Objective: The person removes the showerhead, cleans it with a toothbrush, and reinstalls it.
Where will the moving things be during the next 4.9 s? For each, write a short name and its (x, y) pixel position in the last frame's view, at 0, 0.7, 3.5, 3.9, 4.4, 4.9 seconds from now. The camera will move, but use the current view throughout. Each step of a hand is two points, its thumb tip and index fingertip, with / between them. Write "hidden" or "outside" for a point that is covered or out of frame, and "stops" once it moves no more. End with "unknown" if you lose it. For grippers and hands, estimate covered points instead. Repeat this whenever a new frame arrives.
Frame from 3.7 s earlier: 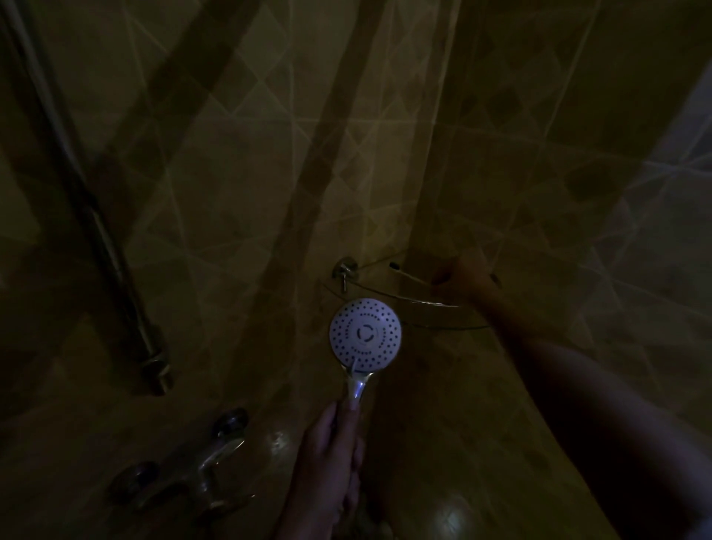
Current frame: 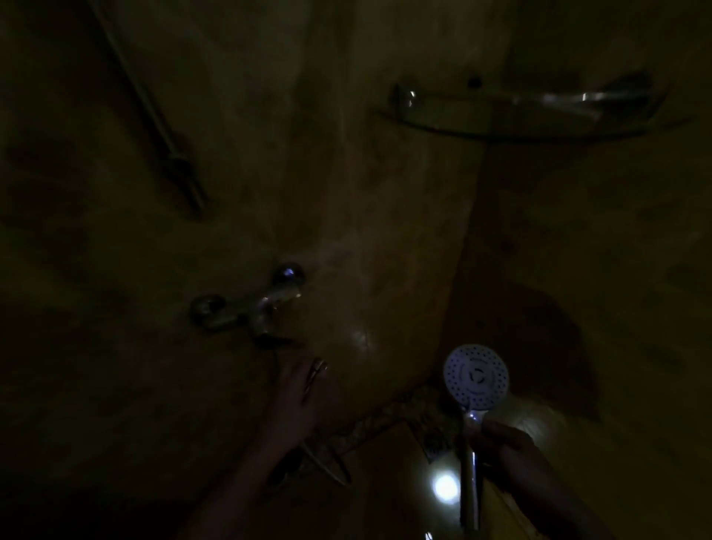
chrome handheld shower head: (475, 399) (485, 400) hidden (467, 369) (462, 366) (450, 360)
flexible shower hose: (325, 468) (295, 451) (342, 392) (341, 389) (327, 395) (350, 456)
left hand: (321, 372)/(323, 364) (308, 356)/(312, 362) (453, 385)/(446, 391) (452, 389)/(443, 399) (440, 389)/(430, 400) (370, 368)/(364, 382)
right hand: (464, 438)/(454, 438) (473, 451)/(464, 460) unknown

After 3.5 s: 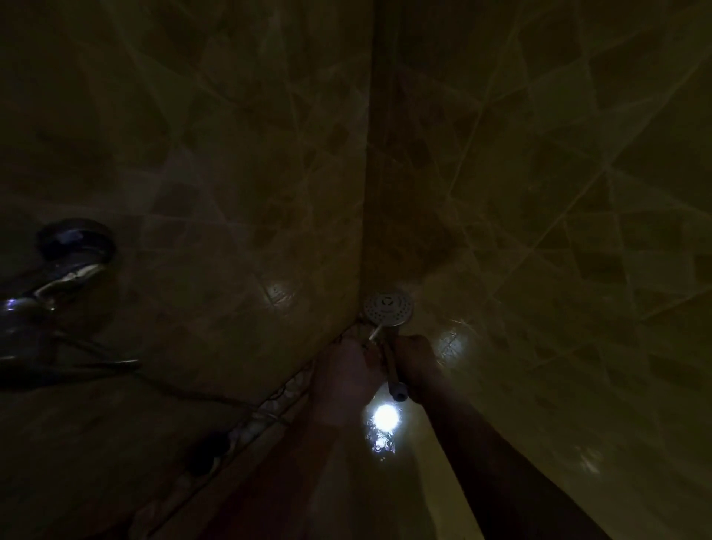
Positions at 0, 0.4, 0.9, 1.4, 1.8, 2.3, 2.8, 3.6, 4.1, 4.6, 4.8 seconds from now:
chrome handheld shower head: hidden (388, 317) (382, 317) (365, 313) (342, 296) (380, 221) (612, 67) hidden hidden hidden hidden
flexible shower hose: (217, 399) (215, 394) (192, 411) (241, 485) (169, 484) (211, 447) (182, 440) hidden hidden hidden hidden
left hand: (372, 347)/(364, 355) (371, 353)/(362, 366) (355, 358)/(346, 373) (255, 354)/(250, 374) (221, 346)/(202, 370) (244, 336)/(241, 362) (386, 342)/(379, 376) unknown

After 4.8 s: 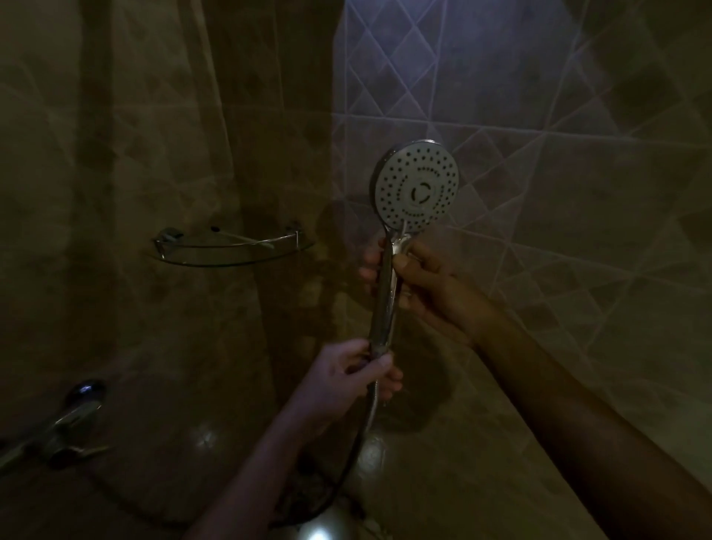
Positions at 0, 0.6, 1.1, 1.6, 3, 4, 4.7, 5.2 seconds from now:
chrome handheld shower head: (407, 217) (396, 237) (358, 244) (327, 246) (332, 243) (323, 235) (333, 245) (316, 253)
flexible shower hose: (328, 501) outside (314, 527) outside outside (292, 521) (280, 538) outside
left hand: (385, 364)/(393, 359) (375, 392)/(382, 387) (365, 395)/(368, 391) (354, 393)/(355, 394) (331, 389)/(331, 388) (337, 383)/(338, 385) (334, 382)/(336, 379) (327, 394)/(330, 394)
right hand: (396, 264)/(376, 246) (381, 291)/(371, 276) (361, 313)/(344, 292) (341, 314)/(326, 294) (327, 332)/(309, 292) (319, 325)/(322, 304) (324, 323)/(315, 294) (298, 337)/(299, 299)

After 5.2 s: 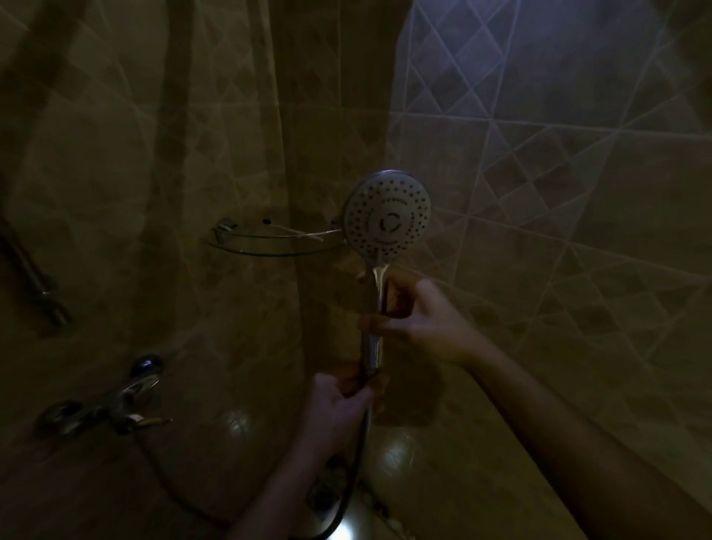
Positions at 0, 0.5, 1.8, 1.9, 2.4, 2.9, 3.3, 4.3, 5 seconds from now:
chrome handheld shower head: (384, 243) (356, 243) (344, 245) (350, 244) (336, 245) (336, 246) (349, 246) (360, 244) (354, 241)
flexible shower hose: (337, 519) (316, 539) outside outside outside outside outside outside outside
left hand: (383, 380)/(387, 380) (372, 388)/(369, 387) (345, 396)/(345, 399) (351, 393)/(351, 396) (355, 386)/(354, 394) (358, 391)/(359, 393) (360, 389)/(356, 393) (355, 381)/(352, 388) (352, 377)/(349, 385)
right hand: (365, 321)/(364, 287) (360, 321)/(348, 293) (341, 336)/(330, 305) (332, 338)/(329, 307) (335, 329)/(329, 297) (345, 323)/(334, 294) (347, 327)/(342, 311) (360, 315)/(346, 283) (351, 316)/(343, 292)

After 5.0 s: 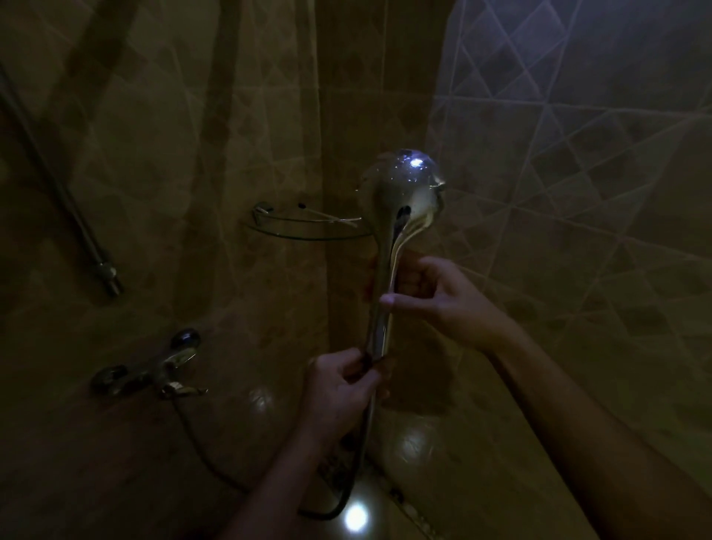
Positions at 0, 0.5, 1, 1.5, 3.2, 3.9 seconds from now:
chrome handheld shower head: (397, 226) (412, 227) (373, 235) (379, 224) (286, 259) (344, 303)
flexible shower hose: (332, 513) (332, 520) (330, 515) (324, 509) (217, 432) (272, 466)
left hand: (387, 361)/(382, 368) (387, 367)/(379, 374) (368, 344)/(369, 366) (382, 356)/(387, 368) (295, 374)/(297, 372) (174, 388)/(180, 393)
right hand: (391, 300)/(382, 276) (384, 311)/(383, 279) (367, 288)/(396, 292) (383, 285)/(364, 274) (262, 290)/(263, 311) (334, 325)/(332, 336)

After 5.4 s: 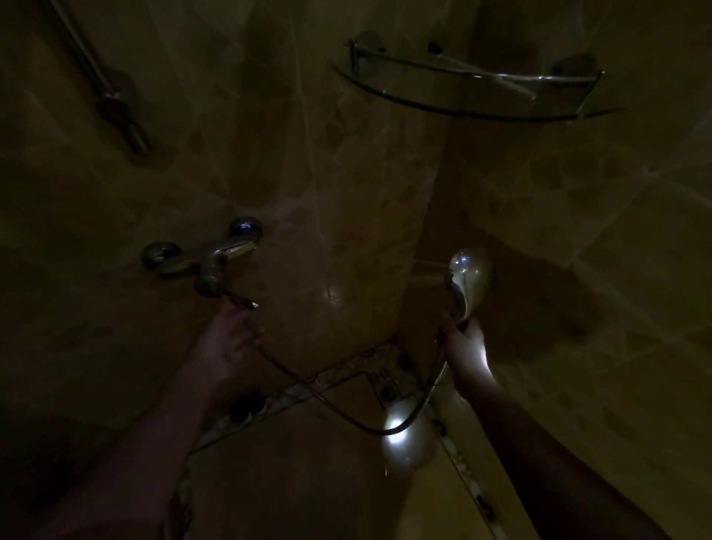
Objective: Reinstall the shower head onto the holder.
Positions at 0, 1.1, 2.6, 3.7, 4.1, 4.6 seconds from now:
chrome handheld shower head: (467, 295) (458, 292) outside hidden hidden hidden
flexible shower hose: (362, 428) (335, 417) (310, 232) outside outside outside
left hand: (232, 296)/(252, 303) (237, 303)/(247, 301) (358, 54)/outside unknown
right hand: (442, 312)/(444, 321) (428, 307)/(430, 313) outside unknown

